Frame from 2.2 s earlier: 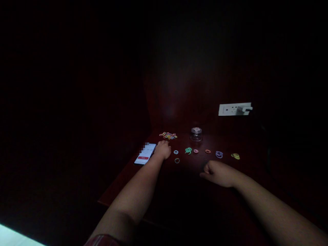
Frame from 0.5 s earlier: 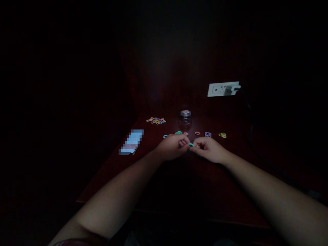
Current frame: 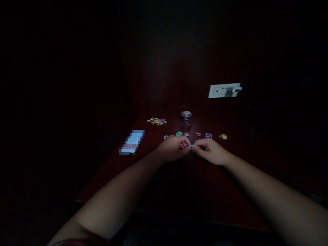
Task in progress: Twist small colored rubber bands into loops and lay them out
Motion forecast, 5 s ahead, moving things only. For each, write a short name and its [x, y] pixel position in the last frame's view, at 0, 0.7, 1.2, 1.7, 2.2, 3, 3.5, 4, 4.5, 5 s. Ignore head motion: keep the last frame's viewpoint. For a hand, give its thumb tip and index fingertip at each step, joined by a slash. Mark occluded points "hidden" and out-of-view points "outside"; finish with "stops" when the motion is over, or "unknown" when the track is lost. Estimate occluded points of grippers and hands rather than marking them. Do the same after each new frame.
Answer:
right hand: [191, 149]/[198, 155] [191, 149]/[194, 151] [191, 148]/[197, 151] [191, 150]/[197, 154] [192, 150]/[193, 150] [192, 147]/[195, 149] [191, 149]/[196, 150] [191, 149]/[193, 148] [193, 145]/[198, 148] [194, 145]/[194, 141]

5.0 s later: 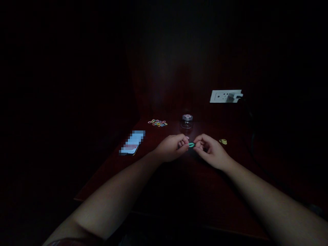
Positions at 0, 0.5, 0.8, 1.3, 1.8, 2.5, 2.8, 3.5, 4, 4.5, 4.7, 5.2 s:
left hand: [189, 147]/[188, 147] [192, 146]/[191, 148] [192, 147]/[190, 143] [190, 146]/[189, 146] [188, 148]/[189, 147] [188, 148]/[190, 147] [189, 149]/[190, 148] [189, 155]/[189, 153] [188, 153]/[188, 151] [191, 152]/[190, 151] [189, 151]/[189, 151] [188, 149]/[188, 149]
right hand: [193, 148]/[194, 145] [194, 146]/[193, 145] [194, 146]/[193, 145] [197, 144]/[195, 146] [194, 148]/[192, 149] [193, 149]/[194, 151] [194, 149]/[194, 151] [192, 153]/[193, 154] [192, 152]/[196, 154] [192, 153]/[194, 156] [192, 152]/[194, 155] [191, 150]/[192, 154]

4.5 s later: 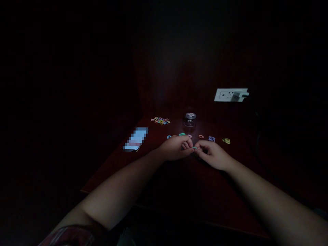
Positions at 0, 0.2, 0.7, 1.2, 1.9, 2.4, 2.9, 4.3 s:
small green rubber band: [195, 148] [194, 149] [193, 147] [192, 149] [179, 133] [192, 147] [190, 144] [193, 147]
left hand: [193, 151]/[192, 149] [192, 149]/[191, 149] [191, 147]/[190, 148] [190, 148]/[190, 149] [178, 132]/[178, 133] [191, 145]/[191, 145] [187, 140]/[187, 141] [191, 146]/[191, 147]

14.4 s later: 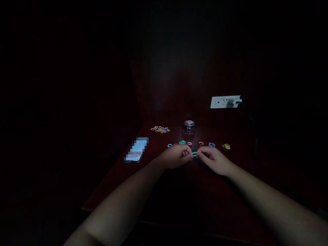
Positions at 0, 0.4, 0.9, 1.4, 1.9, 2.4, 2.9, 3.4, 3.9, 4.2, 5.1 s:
left hand: [193, 157]/[191, 158] [192, 155]/[192, 155] [191, 153]/[193, 148] [192, 154]/[193, 153] [191, 155]/[190, 154] [192, 153]/[191, 151] [191, 151]/[191, 149] [194, 153]/[194, 151] [193, 152]/[192, 150] [193, 151]/[195, 150] [193, 149]/[193, 153]
right hand: [197, 154]/[200, 160] [194, 157]/[198, 160] [196, 154]/[198, 159] [195, 157]/[198, 162] [195, 158]/[197, 154] [196, 154]/[195, 155] [197, 154]/[195, 155] [197, 152]/[195, 154] [198, 151]/[198, 151] [198, 150]/[197, 149] [197, 152]/[195, 153]

